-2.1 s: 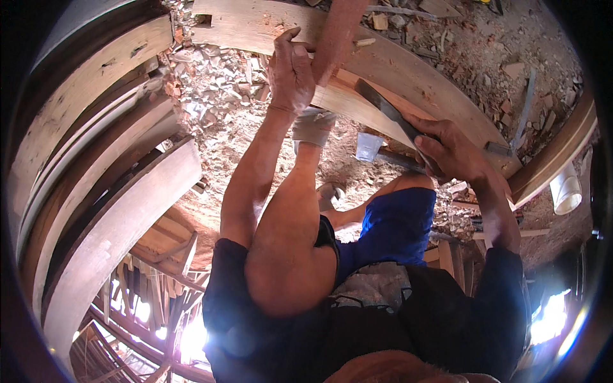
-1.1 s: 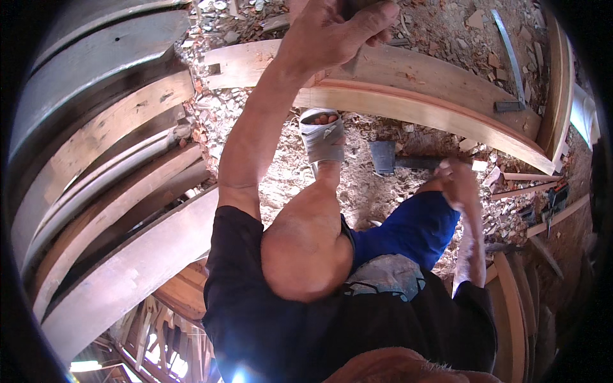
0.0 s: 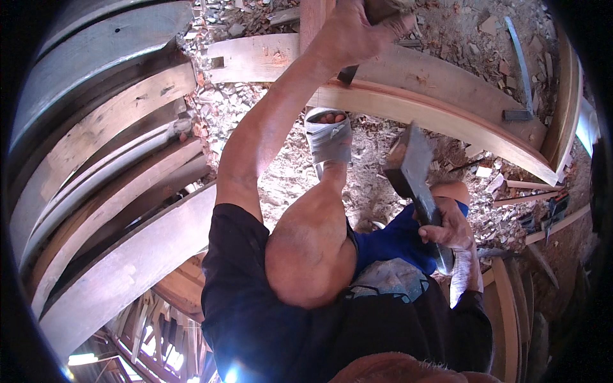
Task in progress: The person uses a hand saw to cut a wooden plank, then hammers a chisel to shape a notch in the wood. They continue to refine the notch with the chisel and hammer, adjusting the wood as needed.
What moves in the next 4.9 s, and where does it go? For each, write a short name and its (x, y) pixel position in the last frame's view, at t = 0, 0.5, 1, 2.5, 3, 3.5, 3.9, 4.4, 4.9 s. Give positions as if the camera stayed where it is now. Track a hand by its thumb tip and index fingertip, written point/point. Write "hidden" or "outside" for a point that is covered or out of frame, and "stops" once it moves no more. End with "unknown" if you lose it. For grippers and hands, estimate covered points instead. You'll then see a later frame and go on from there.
chisel with wooden handle: (364, 36) (324, 45) (314, 45) (330, 48) (323, 48) (326, 53) (330, 54) (330, 51) (336, 54)
hatchet-style hammer with dark handle: (421, 191) (505, 63) outside outside outside outside outside outside outside
left hand: (409, 20)/outside outside outside/(313, 0) outside outside outside outside outside outside
right hand: (422, 235)/(422, 211) (485, 104)/(482, 57) (449, 48)/outside outside outside unknown

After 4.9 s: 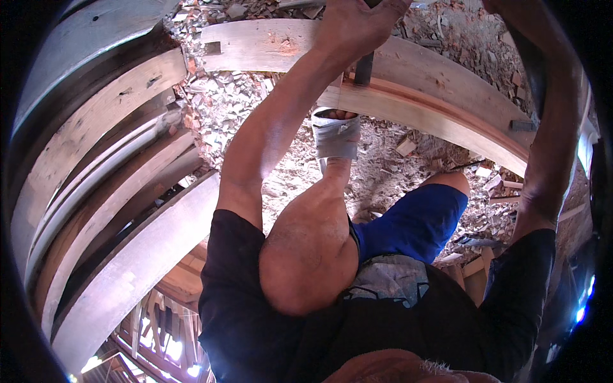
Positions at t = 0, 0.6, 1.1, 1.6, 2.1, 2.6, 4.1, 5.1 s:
chisel with wooden handle: (366, 54) (348, 49) (371, 58) (366, 53) (363, 30) (424, 138) (430, 133) (397, 106)
hatchet-style hammer with dark handle: (525, 50) (516, 46) (533, 59) (514, 68) (394, 197) (404, 216) stops
left hand: outside outside (414, 2)/outside (416, 3)/outside outside (446, 189)/(460, 175) (447, 168)/(458, 137) (453, 154)/(457, 127)
right hand: outside outside outside (481, 44)/(491, 10) (393, 212)/(401, 197) (394, 121)/(407, 96) (384, 104)/(377, 92) (386, 103)/(374, 92)

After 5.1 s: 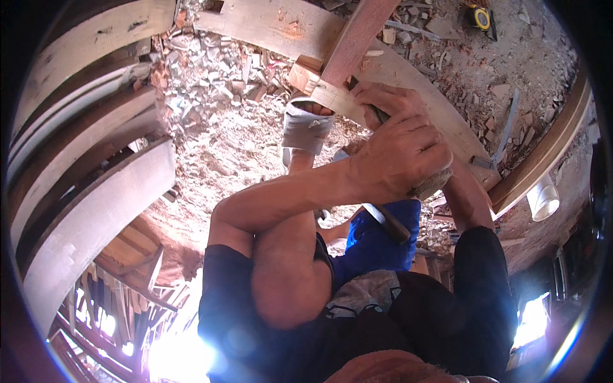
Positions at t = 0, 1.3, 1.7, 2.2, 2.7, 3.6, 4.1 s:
chisel with wooden handle: (388, 123) (392, 125) (414, 136) (430, 148) (490, 226) hidden hidden
left hand: (427, 179)/(440, 159) (438, 181)/(446, 162) (444, 188)/(458, 167) (450, 192)/(460, 182) (454, 221)/(478, 212) (337, 55)/(347, 46) (310, 73)/(304, 45)
right hand: (374, 114)/(367, 102) (381, 122)/(373, 105) (388, 118)/(378, 103) (394, 125)/(386, 106) (461, 183)/(461, 170) (447, 214)/(453, 218) (496, 204)/(492, 201)

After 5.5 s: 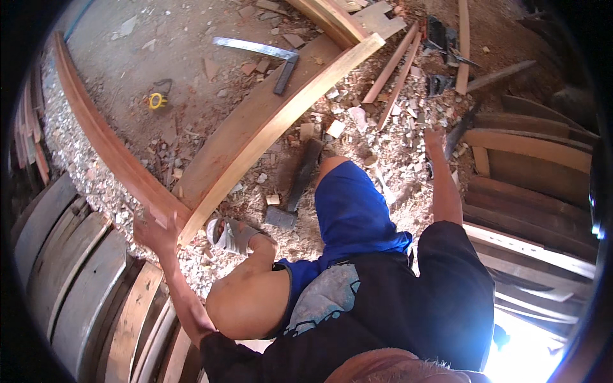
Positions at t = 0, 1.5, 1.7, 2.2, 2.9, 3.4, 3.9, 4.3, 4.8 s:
chisel with wooden handle: (381, 180) (381, 180) (381, 180) (383, 186) (429, 100) stops
hatchet-style hammer with dark handle: (298, 187) (298, 187) (298, 187) (298, 187) (298, 187) (284, 192) (348, 133) (363, 116) (363, 116)
thin reddish wood strips: (397, 71) (387, 64) (405, 106) (456, 117) stops
left hand: (173, 210)/(151, 206) (309, 113)/(291, 98) (309, 110)/(291, 94) (309, 106)/(289, 92) (312, 106)/(292, 93) (308, 103)/(291, 89) (311, 106)/(293, 92) stops
right hand: (425, 125)/(434, 125) (372, 89)/(377, 94) (389, 138)/(395, 135) (379, 172)/(387, 160) (321, 137)/(323, 133) (281, 165)/(289, 150) (398, 104)/(400, 98) (391, 54)/(410, 48) (360, 40)/(379, 38)

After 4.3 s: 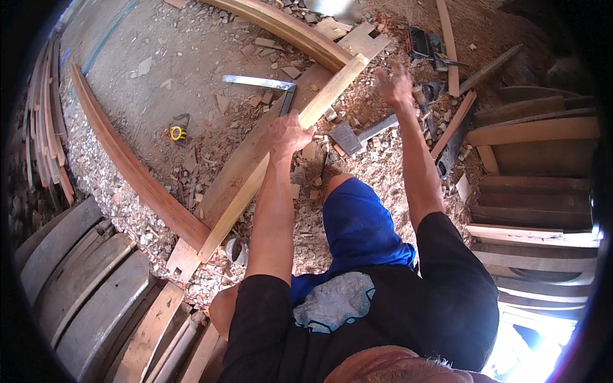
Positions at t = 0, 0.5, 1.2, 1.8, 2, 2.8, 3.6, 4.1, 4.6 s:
wooden frame of joined beams: (273, 153) (275, 151) (284, 146) (282, 150) (282, 148) (289, 142) stops
left hand: (311, 131)/(294, 122) (310, 131)/(295, 122) (322, 137)/(303, 124) (317, 133)/(299, 124) (312, 132)/(288, 114) (333, 138)/(296, 117) (326, 141)/(293, 119) (321, 144)/(291, 126) (351, 73)/(328, 82)
right hand: (377, 71)/(395, 62) (348, 63)/(366, 58) (371, 72)/(367, 80) (357, 66)/(358, 78) (349, 64)/(353, 80) (388, 104)/(387, 99) (413, 79)/(407, 68) (391, 81)/(388, 74) outside/(363, 4)

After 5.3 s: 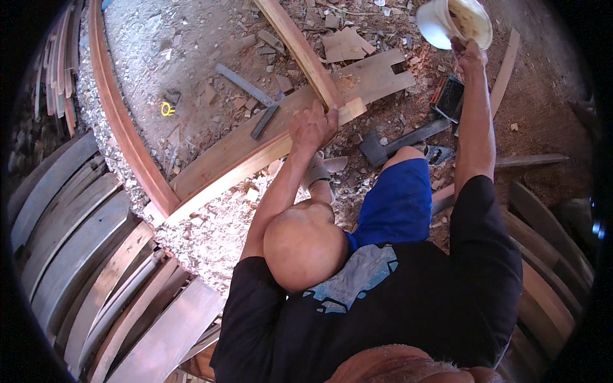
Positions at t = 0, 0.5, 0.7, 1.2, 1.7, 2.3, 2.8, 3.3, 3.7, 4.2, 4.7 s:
dark hand plane: (469, 117) (469, 117) (469, 117) (468, 117) (444, 128) (336, 116) (308, 72) (320, 85) (302, 43) (315, 56) (324, 71)
left hand: (330, 110)/(318, 111) (320, 113)/(321, 105) (316, 113)/(316, 107) (338, 114)/(313, 98) (314, 88)/(300, 89) (334, 78)/(311, 54) (300, 35)/(287, 20) (318, 47)/(307, 31) (303, 11)/outside (317, 23)/(310, 18) (329, 35)/(322, 28)
right hand: (463, 35)/(460, 34) (479, 128)/(487, 115) (472, 144)/(482, 125) (460, 133)/(470, 117) (451, 132)/(451, 119) (339, 142)/(348, 95) (309, 91)/(315, 48) (321, 104)/(328, 57) (307, 72)/(314, 25) (320, 77)/(327, 37) (324, 87)/(332, 49)

